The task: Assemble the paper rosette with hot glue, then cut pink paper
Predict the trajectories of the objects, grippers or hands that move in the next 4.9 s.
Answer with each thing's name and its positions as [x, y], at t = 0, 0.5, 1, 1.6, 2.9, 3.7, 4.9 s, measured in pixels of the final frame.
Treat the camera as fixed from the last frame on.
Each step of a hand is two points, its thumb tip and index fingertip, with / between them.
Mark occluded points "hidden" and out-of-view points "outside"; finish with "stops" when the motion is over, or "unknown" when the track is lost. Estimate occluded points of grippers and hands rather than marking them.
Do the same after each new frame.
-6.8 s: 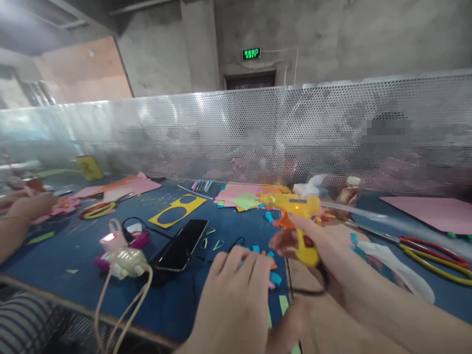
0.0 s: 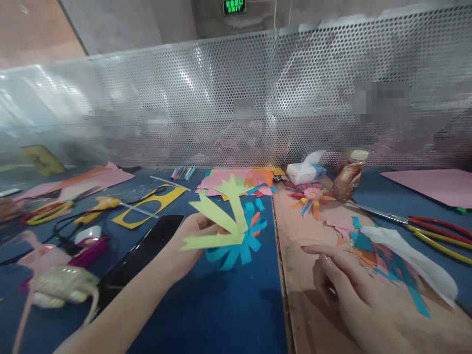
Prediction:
paper rosette with green ribbon tails: [237, 234] [252, 267] [252, 281] [261, 272] [258, 261] [242, 234] [275, 224]
left hand: [234, 230]/[236, 231] [251, 249]/[251, 249] [254, 264]/[254, 264] [241, 246]/[265, 254] [257, 248]/[261, 245] [235, 223]/[237, 225] [251, 229]/[249, 242]
right hand: [325, 256]/[307, 254] [271, 267]/[267, 264] [263, 274]/[260, 284] [272, 257]/[272, 269] [290, 259]/[270, 255] [270, 259]/[269, 268] [280, 225]/[277, 229]

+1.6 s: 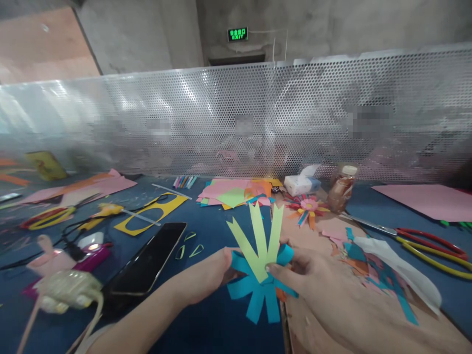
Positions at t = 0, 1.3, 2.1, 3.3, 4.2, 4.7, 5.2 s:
paper rosette with green ribbon tails: [260, 275] [257, 267] [243, 242] [273, 232] [267, 249] [259, 266] [253, 271]
small green paper loop: [196, 251] [196, 251] [196, 251] [196, 251] [196, 251] [198, 250] [219, 234]
left hand: [243, 250]/[264, 260] [256, 254]/[260, 252] [236, 231]/[238, 233] [251, 236]/[249, 249] [201, 239]/[198, 240] [199, 242]/[199, 246] [216, 226]/[216, 227]
right hand: [270, 262]/[270, 273] [286, 266]/[269, 262] [268, 266]/[268, 275] [277, 233]/[275, 237] [271, 247]/[272, 264] [265, 266]/[272, 281] [257, 273]/[264, 283]

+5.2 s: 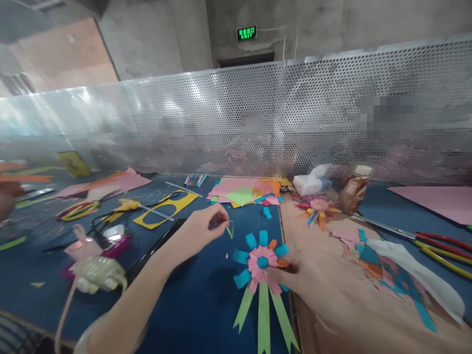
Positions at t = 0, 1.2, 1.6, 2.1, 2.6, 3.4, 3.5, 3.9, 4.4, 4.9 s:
paper rosette with green ribbon tails: [263, 266] [278, 263] [283, 265] [283, 266] [284, 267] [283, 268] [284, 268] [277, 266] stops
small green paper loop: [230, 230] hidden hidden hidden hidden hidden hidden [274, 260] [278, 257] hidden
left hand: [227, 222]/[226, 224] [236, 279]/[246, 276] [252, 276]/[262, 276] [246, 270]/[262, 267] [250, 272]/[262, 269] [249, 266]/[264, 269] [252, 264]/[265, 265] [259, 244]/[263, 245] [264, 243]/[268, 243] [263, 237]/[264, 241]
right hand: [267, 268]/[273, 279] [284, 262]/[283, 264] [283, 264]/[283, 266] [282, 267]/[283, 267] [280, 268]/[281, 269] [281, 269]/[282, 271] [281, 269]/[282, 270] [279, 270]/[280, 272] [278, 267]/[277, 266] [278, 268]/[276, 269]

